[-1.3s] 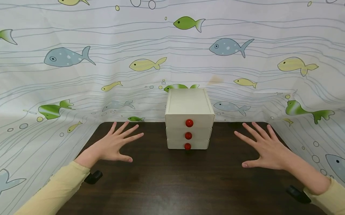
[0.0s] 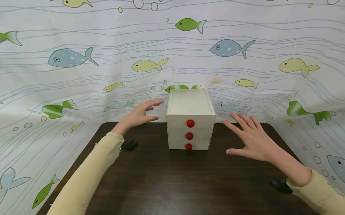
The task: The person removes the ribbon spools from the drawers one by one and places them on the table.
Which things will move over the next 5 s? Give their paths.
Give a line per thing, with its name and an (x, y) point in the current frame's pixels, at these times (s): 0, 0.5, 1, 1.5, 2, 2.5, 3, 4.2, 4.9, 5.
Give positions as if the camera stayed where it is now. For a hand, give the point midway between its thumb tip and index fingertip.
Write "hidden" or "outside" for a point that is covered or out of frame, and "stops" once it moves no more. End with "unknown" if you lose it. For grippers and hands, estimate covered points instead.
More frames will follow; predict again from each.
left hand: (159, 110) (166, 107) (167, 110) stops
right hand: (223, 137) (212, 131) (199, 128) (193, 125) (188, 125) (187, 125) (187, 124) (187, 128) (187, 132) (187, 134)

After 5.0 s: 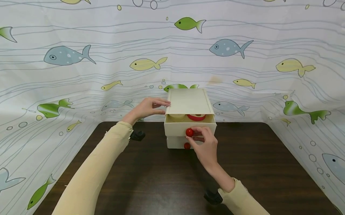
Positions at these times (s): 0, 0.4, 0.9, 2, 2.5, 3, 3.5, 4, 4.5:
cream drawer with red knob: (190, 127) (190, 132) (191, 137) (191, 141) (192, 144) stops
right hand: (186, 133) (187, 141) (188, 149) (187, 153) (188, 161) (189, 167) (190, 169) (195, 168) (196, 149)

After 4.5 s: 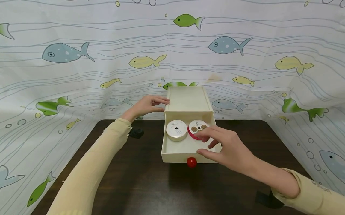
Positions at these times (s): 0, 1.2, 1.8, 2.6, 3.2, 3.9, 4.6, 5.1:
cream ribbon spool: (177, 130) (177, 130) (176, 128) (178, 127) (191, 115) (210, 103) (229, 103) (230, 110)
right hand: (195, 147) (171, 131) (170, 133) (172, 131) (184, 119) (206, 106) (225, 104) (225, 112)

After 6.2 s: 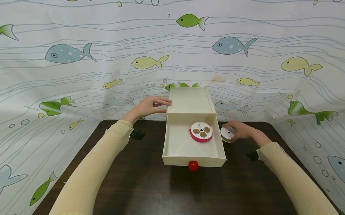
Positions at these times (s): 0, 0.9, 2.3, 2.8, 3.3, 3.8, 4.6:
pink ribbon spool: (201, 132) (201, 132) (201, 132) (201, 132) (201, 132) (201, 132) (185, 132)
right hand: (225, 135) (224, 137) (218, 107) (209, 110) (196, 128) (196, 134) (180, 136)

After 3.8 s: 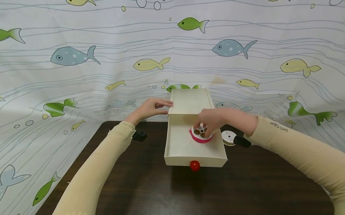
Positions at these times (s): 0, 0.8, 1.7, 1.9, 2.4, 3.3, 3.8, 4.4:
pink ribbon spool: (202, 133) (187, 132) (186, 134) (186, 134) (185, 134) (187, 133) (206, 111) (236, 107)
right hand: (197, 134) (181, 136) (180, 138) (181, 137) (181, 138) (182, 136) (201, 112) (230, 108)

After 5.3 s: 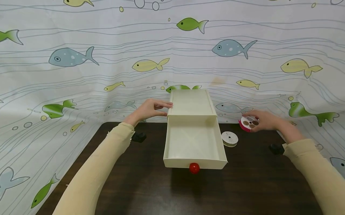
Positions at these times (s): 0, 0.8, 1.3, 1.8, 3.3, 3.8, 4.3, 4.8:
pink ribbon spool: (250, 124) (248, 136) (248, 139) stops
right hand: (245, 124) (244, 136) (245, 139) (245, 140) (230, 132) (218, 152) (200, 177) (195, 174)

